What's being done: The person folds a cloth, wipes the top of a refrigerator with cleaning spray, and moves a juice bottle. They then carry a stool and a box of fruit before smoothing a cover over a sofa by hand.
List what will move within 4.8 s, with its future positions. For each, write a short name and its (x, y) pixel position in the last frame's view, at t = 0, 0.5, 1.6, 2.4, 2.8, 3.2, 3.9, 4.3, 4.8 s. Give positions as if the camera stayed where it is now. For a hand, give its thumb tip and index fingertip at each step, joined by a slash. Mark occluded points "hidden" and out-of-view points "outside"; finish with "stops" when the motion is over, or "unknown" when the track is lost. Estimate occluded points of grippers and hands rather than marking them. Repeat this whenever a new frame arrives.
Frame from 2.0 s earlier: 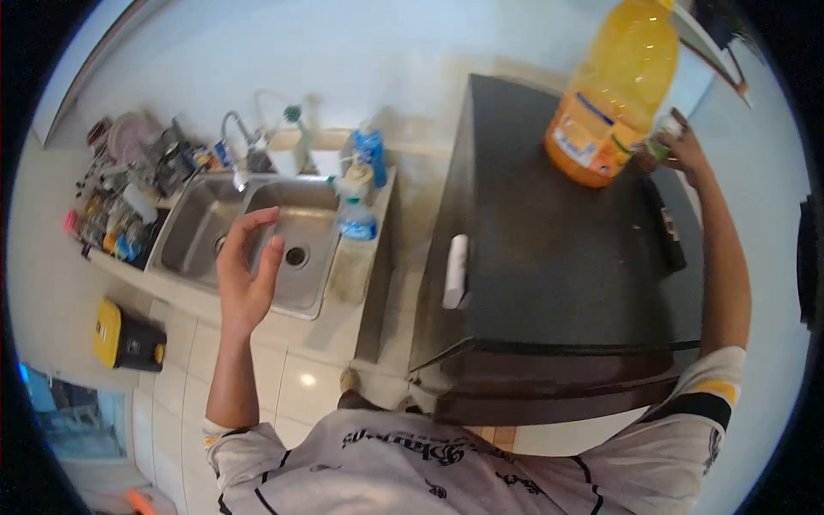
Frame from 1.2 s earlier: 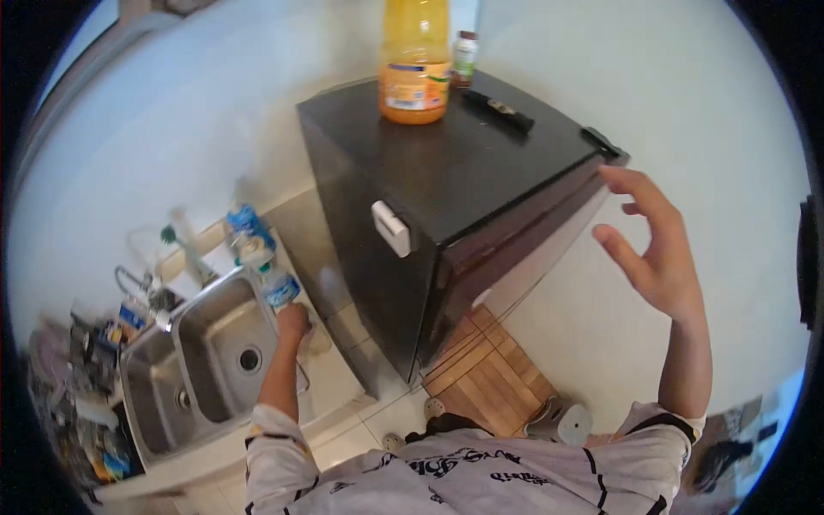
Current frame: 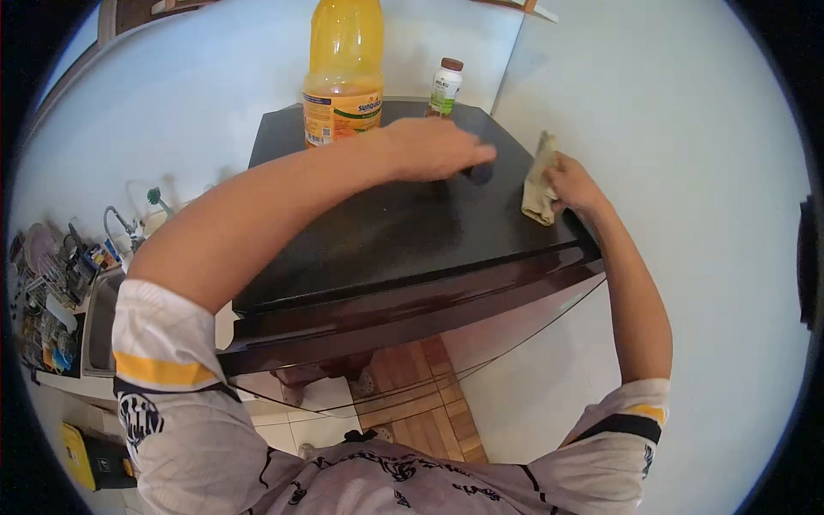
beige cleaning cloth: (541, 184) (418, 180) (344, 227) (431, 184) (435, 175) (452, 156) (424, 171) (162, 304) (311, 355)
black tapered handheld device: (471, 165) (186, 70) (31, 289) (64, 292) (75, 279) (81, 281) (63, 291) (60, 266) (91, 227)
left hand: (460, 162)/(484, 155) (110, 95)/(128, 35) unknown
right hand: (548, 172)/(539, 170) (429, 169)/(417, 169) (352, 203)/(363, 211) (426, 169)/(428, 174) (441, 164)/(444, 166) (461, 147)/(455, 151) (422, 137)/(414, 121) (171, 236)/(179, 214) (353, 349)/(338, 298)

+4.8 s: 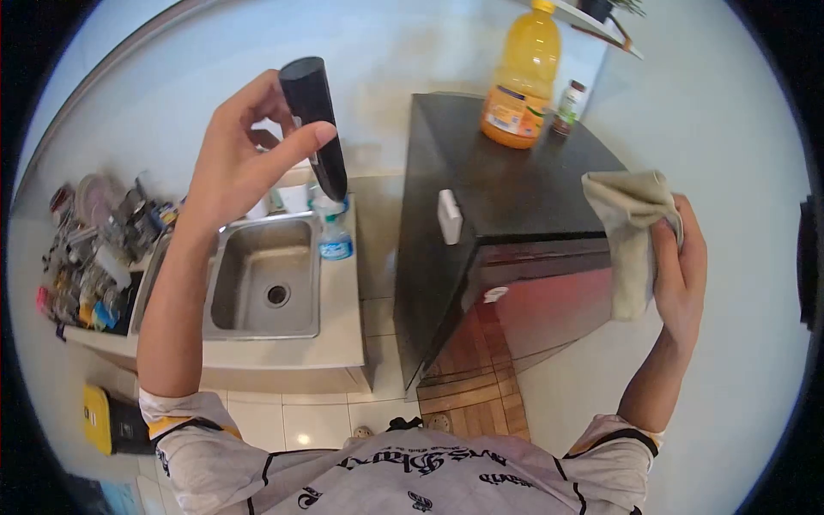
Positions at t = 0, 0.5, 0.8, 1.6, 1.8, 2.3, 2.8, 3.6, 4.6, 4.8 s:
beige cleaning cloth: (631, 232) (688, 339) (706, 316) (662, 306) (591, 369) (319, 409) (262, 438) outside outside outside
black tapered handheld device: (315, 125) (593, 185) (570, 175) (570, 158) stops
left hand: (329, 131)/(311, 109) (597, 179)/(613, 178) (581, 167)/(591, 167) (627, 165)/(641, 143) (558, 366)/(580, 297) (296, 410)/(300, 401) (244, 443)/(243, 429) outside outside outside
right hand: (662, 219)/(646, 203) (706, 337)/(703, 322) (722, 314)/(718, 302) (679, 301)/(671, 291) (609, 366)/(595, 345) (342, 413)/(336, 400) (274, 440)/(258, 419) (218, 509)/(212, 504) outside outside

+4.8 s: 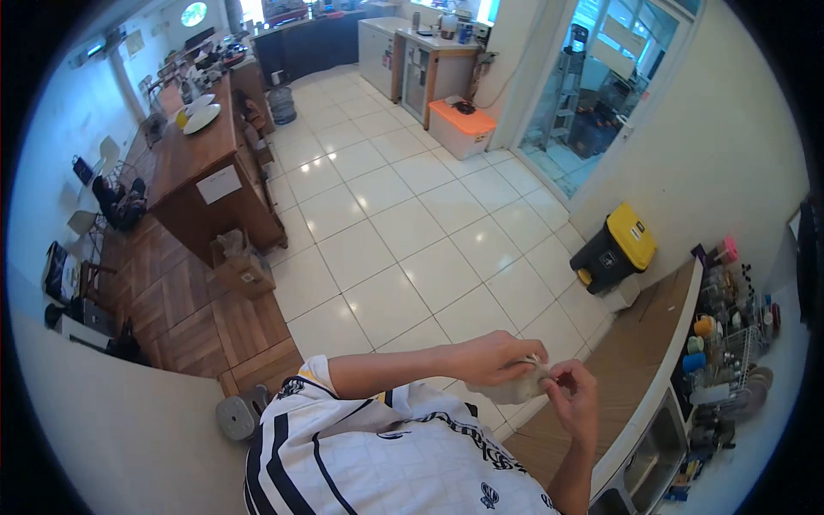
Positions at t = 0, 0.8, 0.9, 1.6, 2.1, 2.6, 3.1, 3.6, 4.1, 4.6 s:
beige cleaning cloth: (518, 384) (498, 390) (495, 396) (495, 384) (500, 376) (522, 380) (557, 448) outside outside outside
left hand: (529, 369)/(540, 364) (493, 395)/(508, 387) (489, 398)/(500, 395) (485, 385)/(497, 377) (486, 385)/(494, 378) (514, 387)/(517, 377) (554, 443)/(564, 435) outside outside (553, 496)/(550, 494)
right hand: (544, 381)/(554, 378) (511, 393)/(518, 388) (507, 399)/(514, 393) (511, 388)/(516, 384) (511, 385)/(517, 380) (543, 389)/(550, 390) (572, 462)/(577, 455) outside outside outside

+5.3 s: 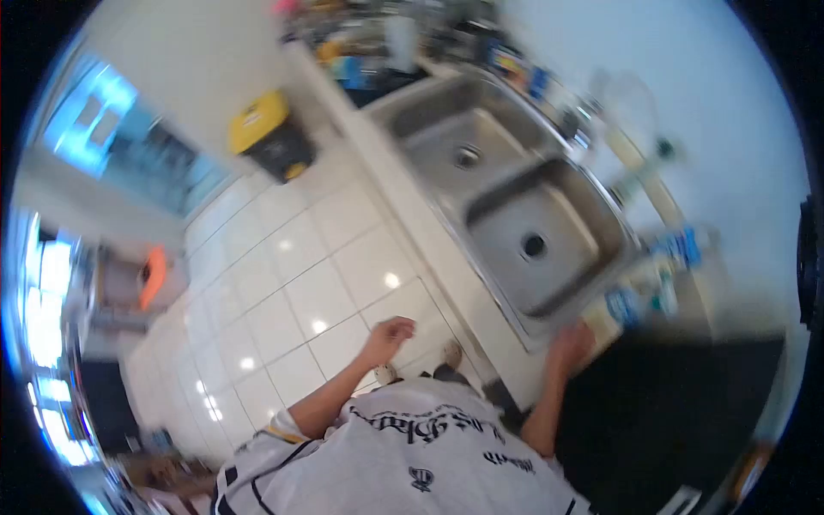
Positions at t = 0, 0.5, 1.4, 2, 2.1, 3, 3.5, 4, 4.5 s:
left hand: (408, 332)/(413, 326) (288, 333)/(286, 323) (161, 375)/(162, 374) (151, 403)/(155, 406) (151, 404)/(154, 407) (110, 392)/(112, 394) (122, 401)/(125, 403) (94, 391)/(96, 392) (98, 398)/(100, 400)
right hand: (571, 329)/(576, 327) (366, 270)/(371, 265) (158, 312)/(160, 305) (111, 357)/(113, 358) (109, 358)/(111, 359) (94, 349)/(95, 348) (88, 370)/(90, 370) (85, 361)/(86, 360) (83, 375)/(84, 375)

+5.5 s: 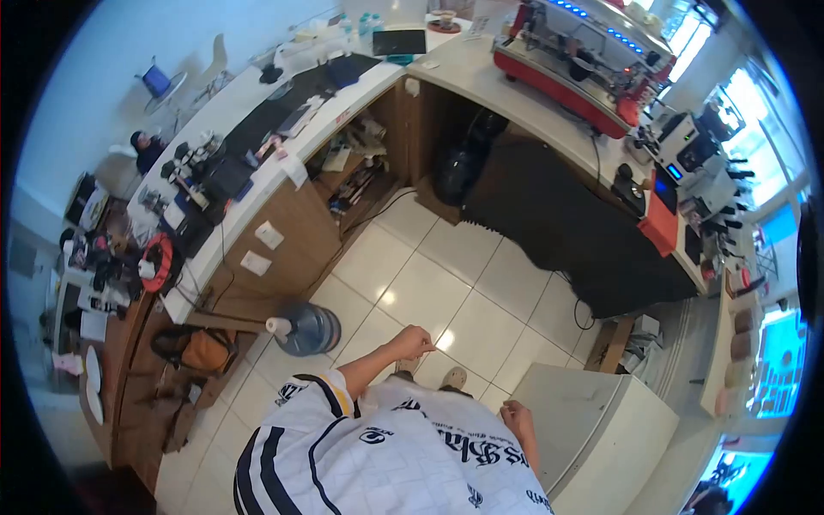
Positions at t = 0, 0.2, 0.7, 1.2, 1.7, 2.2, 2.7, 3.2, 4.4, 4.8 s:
left hand: (434, 350)/(428, 350) (451, 367)/(451, 361) (480, 374)/(474, 375) (491, 371)/(475, 372) (478, 404)/(471, 402) (377, 494)/(374, 493) outside outside outside outside
right hand: (501, 408)/(505, 402) (495, 388)/(496, 382) (504, 396)/(502, 397) (531, 405)/(525, 409) (515, 411)/(516, 411) (389, 482)/(396, 474) outside outside outside outside

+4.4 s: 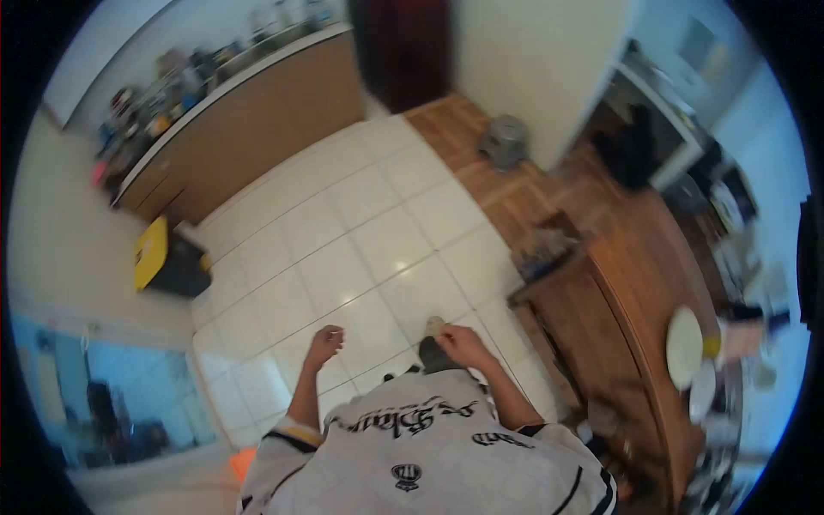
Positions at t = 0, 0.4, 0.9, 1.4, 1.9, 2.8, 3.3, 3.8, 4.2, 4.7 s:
gray plastic step stool: (503, 142) (503, 142) (503, 142) (503, 142) (504, 144) (518, 112) (521, 118) (512, 127) (496, 124) (424, 127)
left hand: (341, 333)/(342, 333) (337, 308)/(335, 313) (427, 118)/(425, 116) (509, 117)/(511, 115) (502, 136)/(507, 130) (507, 93)/(520, 90) (510, 102)/(521, 94) (507, 112)/(512, 104) (489, 105)/(489, 97) (407, 115)/(412, 99)
right hand: (440, 338)/(444, 336) (462, 175)/(465, 176) (506, 111)/(508, 114) (518, 114)/(521, 116) (510, 129)/(515, 132) (507, 112)/(507, 119) (488, 147)/(488, 154) (508, 174)/(497, 178) (527, 218)/(521, 222) (536, 243)/(531, 243)

